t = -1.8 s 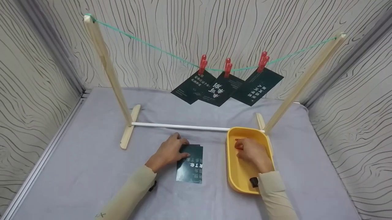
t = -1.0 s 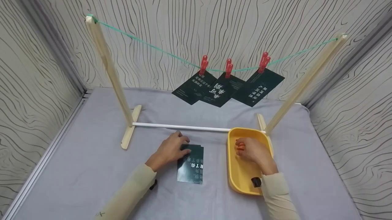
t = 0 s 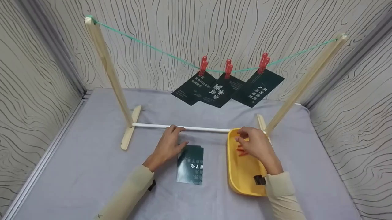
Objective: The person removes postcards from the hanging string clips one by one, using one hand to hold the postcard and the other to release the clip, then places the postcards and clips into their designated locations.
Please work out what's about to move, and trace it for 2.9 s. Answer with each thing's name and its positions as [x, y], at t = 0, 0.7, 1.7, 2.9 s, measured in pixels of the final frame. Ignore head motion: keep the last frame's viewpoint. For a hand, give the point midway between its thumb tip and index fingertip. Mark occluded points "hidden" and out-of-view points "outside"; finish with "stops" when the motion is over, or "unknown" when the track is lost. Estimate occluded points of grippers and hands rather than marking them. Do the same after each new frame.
left hand: [191, 141] [190, 129] [190, 121] [191, 108]
right hand: [240, 142] [240, 130] [226, 106] [215, 70]

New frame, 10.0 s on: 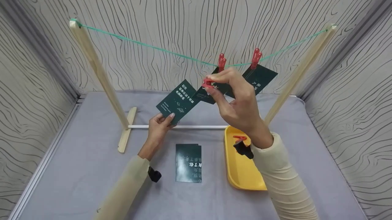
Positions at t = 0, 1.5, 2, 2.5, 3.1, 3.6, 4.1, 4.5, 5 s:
dark green postcard with small white text: [178, 103] [184, 129] [189, 150] [187, 159] [189, 163] stops
red clothespin: [208, 83] [235, 140] [237, 148] [245, 154] [241, 156] [240, 156] hidden hidden hidden
left hand: [179, 119] [179, 129] [188, 142] [191, 150] [192, 153] stops
right hand: [212, 90] [236, 144] [237, 153] [245, 163] [245, 164] [243, 162] [245, 161] [240, 158] [240, 157]

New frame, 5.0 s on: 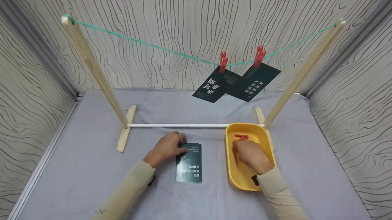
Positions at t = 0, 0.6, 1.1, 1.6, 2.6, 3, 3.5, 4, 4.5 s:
left hand: [192, 152] [192, 152] [193, 145] [194, 140] [194, 123] [196, 117] [196, 106] [200, 101] [206, 97]
right hand: [242, 156] [242, 158] [240, 154] [240, 143] [242, 125] [246, 114] [246, 100] [243, 82] [239, 66]

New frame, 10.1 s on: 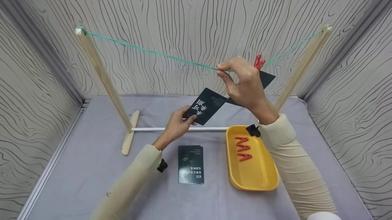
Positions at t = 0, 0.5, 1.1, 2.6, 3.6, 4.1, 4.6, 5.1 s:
dark green postcard with four large white characters: [205, 106] [204, 108] [203, 108] [200, 127] [186, 153] [193, 163] [192, 166] [192, 166]
red clothespin: [220, 71] [219, 70] [219, 75] [230, 119] [238, 139] [241, 150] [240, 164] [239, 165]
left hand: [202, 119] [201, 120] [200, 121] [192, 134] [193, 138] [203, 148] [202, 153] [200, 154]
right hand: [222, 76] [222, 76] [221, 82] [233, 124] [237, 142] [240, 157] [244, 176] [243, 176]

